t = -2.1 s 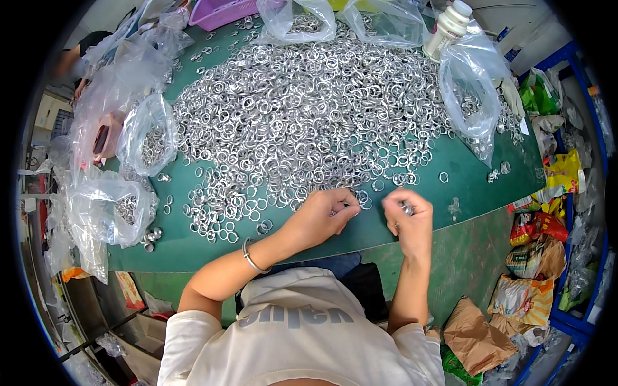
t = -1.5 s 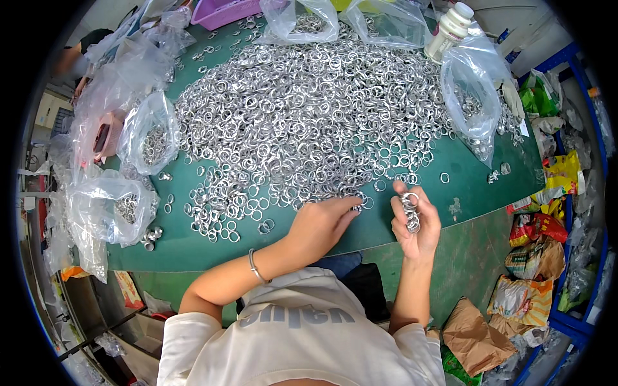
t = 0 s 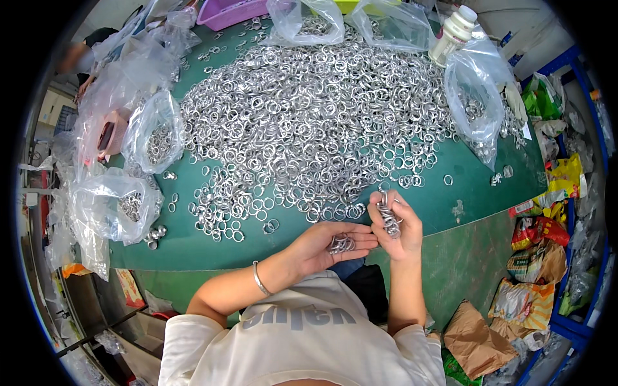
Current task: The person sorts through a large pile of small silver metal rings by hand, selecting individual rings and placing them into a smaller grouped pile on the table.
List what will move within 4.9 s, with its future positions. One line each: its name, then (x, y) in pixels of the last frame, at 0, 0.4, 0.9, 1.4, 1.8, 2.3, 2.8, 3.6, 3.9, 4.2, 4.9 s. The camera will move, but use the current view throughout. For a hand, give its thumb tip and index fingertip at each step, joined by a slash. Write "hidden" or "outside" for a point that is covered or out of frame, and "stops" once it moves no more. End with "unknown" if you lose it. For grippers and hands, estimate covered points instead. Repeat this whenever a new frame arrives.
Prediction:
handful of silver rings: (341, 244) (349, 239) (340, 225) (243, 205) (122, 210) hidden hidden hidden hidden hidden hidden
handful of silver rings: (389, 218) (369, 236) (340, 225) hidden hidden hidden hidden hidden hidden hidden hidden
handful of silver rings: hidden hidden hidden hidden hidden hidden hidden hidden (295, 210) (288, 228) (285, 224)
handful of silver rings: hidden hidden hidden hidden hidden hidden (394, 208) (390, 207) (387, 222) (381, 221) (366, 220)
left hand: (353, 223)/(369, 230) (347, 207)/(367, 214) (334, 195)/(348, 199) (225, 188)/(238, 184) (106, 214)/(111, 201) (270, 222)/(275, 216) (343, 226)/(345, 210) (327, 223)/(328, 210) (310, 209)/(309, 208) (294, 205)/(294, 222) (279, 213)/(280, 223)
right hand: (398, 200)/(390, 206) (351, 218)/(360, 228) (324, 213)/(326, 211) (332, 213)/(332, 215) (325, 208)/(327, 212) (376, 212)/(385, 200) (382, 206)/(380, 202) (398, 193)/(390, 208) (361, 208)/(360, 210) (331, 217)/(334, 215) (364, 200)/(367, 210)

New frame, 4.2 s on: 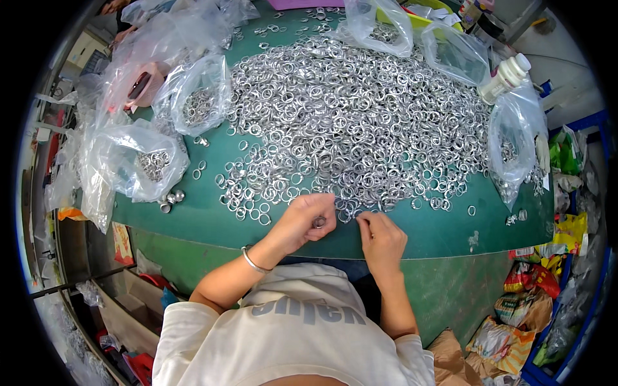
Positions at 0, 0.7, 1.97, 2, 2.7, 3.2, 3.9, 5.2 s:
handful of silver rings: (319, 222) (319, 219) (321, 214) (321, 215) hidden hidden hidden (330, 180)
handful of silver rings: (407, 235) (395, 231) (376, 229) (377, 229) (401, 219) (418, 216) (426, 217) (382, 192)
left hand: (331, 201)/(326, 218) (315, 206)/(313, 216) (323, 198)/(335, 206) (323, 199)/(336, 207) (341, 215)/(340, 198) (330, 203)/(333, 193) (361, 192)/(366, 178) (340, 178)/(338, 174)
right hand: (359, 221)/(363, 219) (398, 212)/(398, 222) (359, 218)/(361, 213) (358, 218)/(361, 213) (384, 204)/(386, 199) (409, 204)/(414, 204) (446, 203)/(434, 200) (373, 182)/(380, 174)

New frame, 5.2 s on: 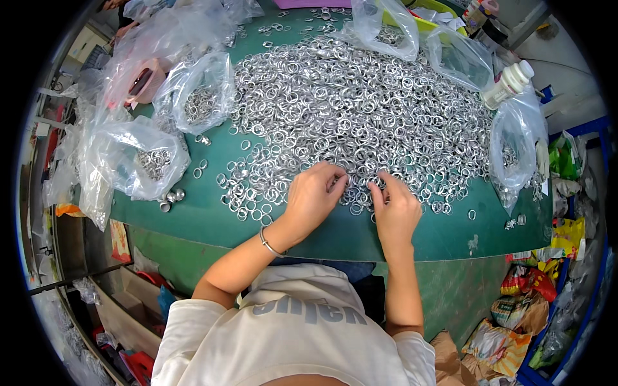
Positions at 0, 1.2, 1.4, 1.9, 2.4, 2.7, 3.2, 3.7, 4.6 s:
handful of silver rings: (332, 181) hidden hidden hidden hidden (362, 190) (344, 198) (344, 206) (354, 217)
handful of silver rings: (384, 194) (413, 186) (414, 186) (444, 191) (445, 194) (441, 202) (413, 198) (443, 204) (439, 209)
left hand: (342, 179)/(341, 176) (375, 186)/(377, 180) (367, 186)/(368, 181) (369, 184)/(371, 179) (363, 191)/(365, 183) (367, 190)/(369, 186) (358, 179)/(347, 196) (359, 190)/(355, 196) (370, 203)/(380, 202)
right hand: (375, 184)/(382, 177) (402, 178)/(406, 178) (399, 177)/(403, 176) (431, 178)/(428, 177) (453, 178)/(450, 177) (456, 177)/(451, 189) (403, 193)/(406, 193) (465, 186)/(454, 182) (450, 191)/(442, 187)

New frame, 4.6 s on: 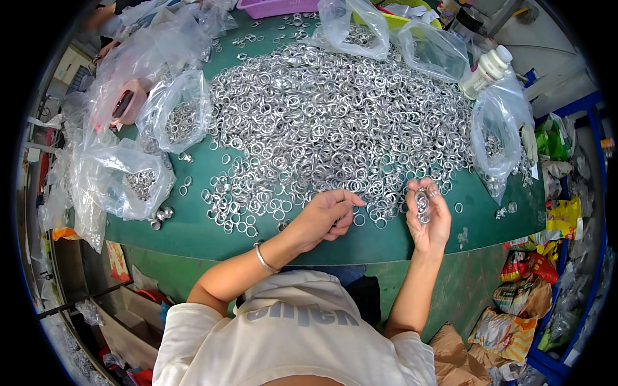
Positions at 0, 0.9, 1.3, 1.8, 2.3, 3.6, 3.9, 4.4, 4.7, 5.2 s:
handful of silver rings: (337, 221) (335, 220) (342, 195) (341, 212) hidden hidden hidden (334, 232) (335, 197) (353, 241)
handful of silver rings: (423, 206) (423, 185) (412, 186) (427, 193) (421, 223) (419, 232) (409, 232) (400, 240) (409, 232) (387, 235)
left hand: (351, 206)/(362, 205) (349, 207)/(360, 203) (352, 193)/(365, 182) (358, 209)/(368, 199) (374, 214)/(379, 200) (356, 230)/(354, 216) (358, 231)/(359, 214) (345, 213)/(357, 223) (341, 205)/(337, 190) (347, 218)/(370, 227)
right hand: (434, 186)/(424, 184) (409, 176)/(412, 174) (403, 178)/(405, 173) (441, 174)/(435, 184) (403, 214)/(406, 211) (422, 214)/(418, 215) (396, 220)/(398, 225) (398, 217)/(396, 221) (421, 209)/(410, 216) (411, 211)/(392, 221)

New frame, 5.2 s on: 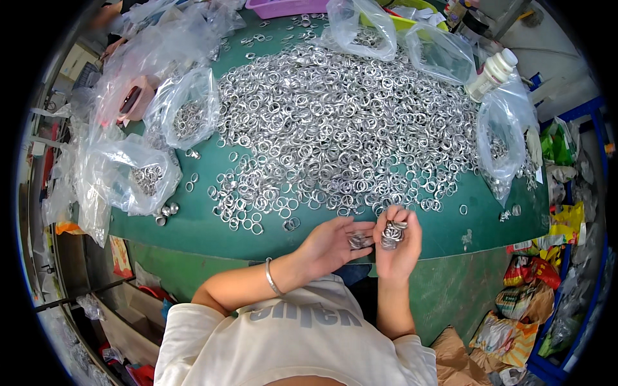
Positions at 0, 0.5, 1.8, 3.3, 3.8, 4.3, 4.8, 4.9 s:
handful of silver rings: (358, 240) (359, 220) (321, 203) (136, 183) hidden hidden hidden hidden
left hand: (353, 218)/(375, 227) (353, 199)/(374, 202) (300, 177)/(335, 168) (116, 173)/(122, 169) (356, 216)/(373, 189) (342, 228)/(369, 217) (371, 203)/(381, 190) (369, 203)/(380, 190)
right hand: (416, 212)/(398, 221) (407, 245)/(394, 223) (328, 223)/(336, 216) (401, 214)/(401, 216) (379, 222)/(387, 201) (419, 203)/(421, 195) (400, 208)/(404, 203) (396, 207)/(400, 205)

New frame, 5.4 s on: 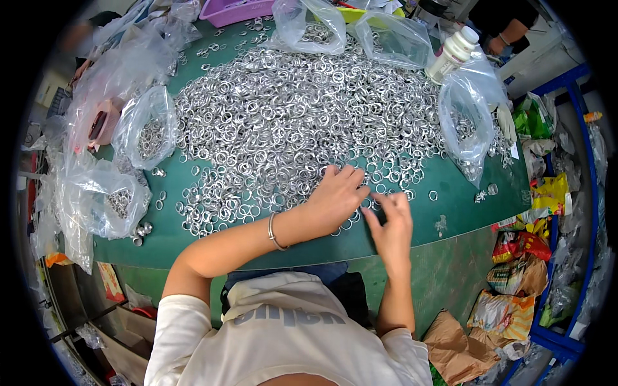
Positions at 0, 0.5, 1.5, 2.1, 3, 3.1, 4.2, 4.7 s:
handful of silver rings: hidden hidden (358, 194) (365, 192) (374, 188) (384, 189) (394, 189) (379, 186)
handful of silver rings: hidden (431, 211) (436, 214) (443, 211) (432, 217) (431, 218) (444, 217) (551, 327)
left hand: (353, 205)/(362, 193) (364, 204)/(369, 200) (366, 181)/(371, 192) (402, 196)/(402, 189) (392, 190)/(387, 194) (393, 193)/(391, 191) (397, 188)/(402, 190) (390, 176)/(395, 182)
right hand: (367, 211)/(376, 200) (450, 205)/(443, 210) (429, 201)/(436, 195) (455, 203)/(450, 202) (426, 210)/(429, 210) (425, 210)/(429, 211) (453, 207)/(446, 213) (559, 325)/(558, 325)

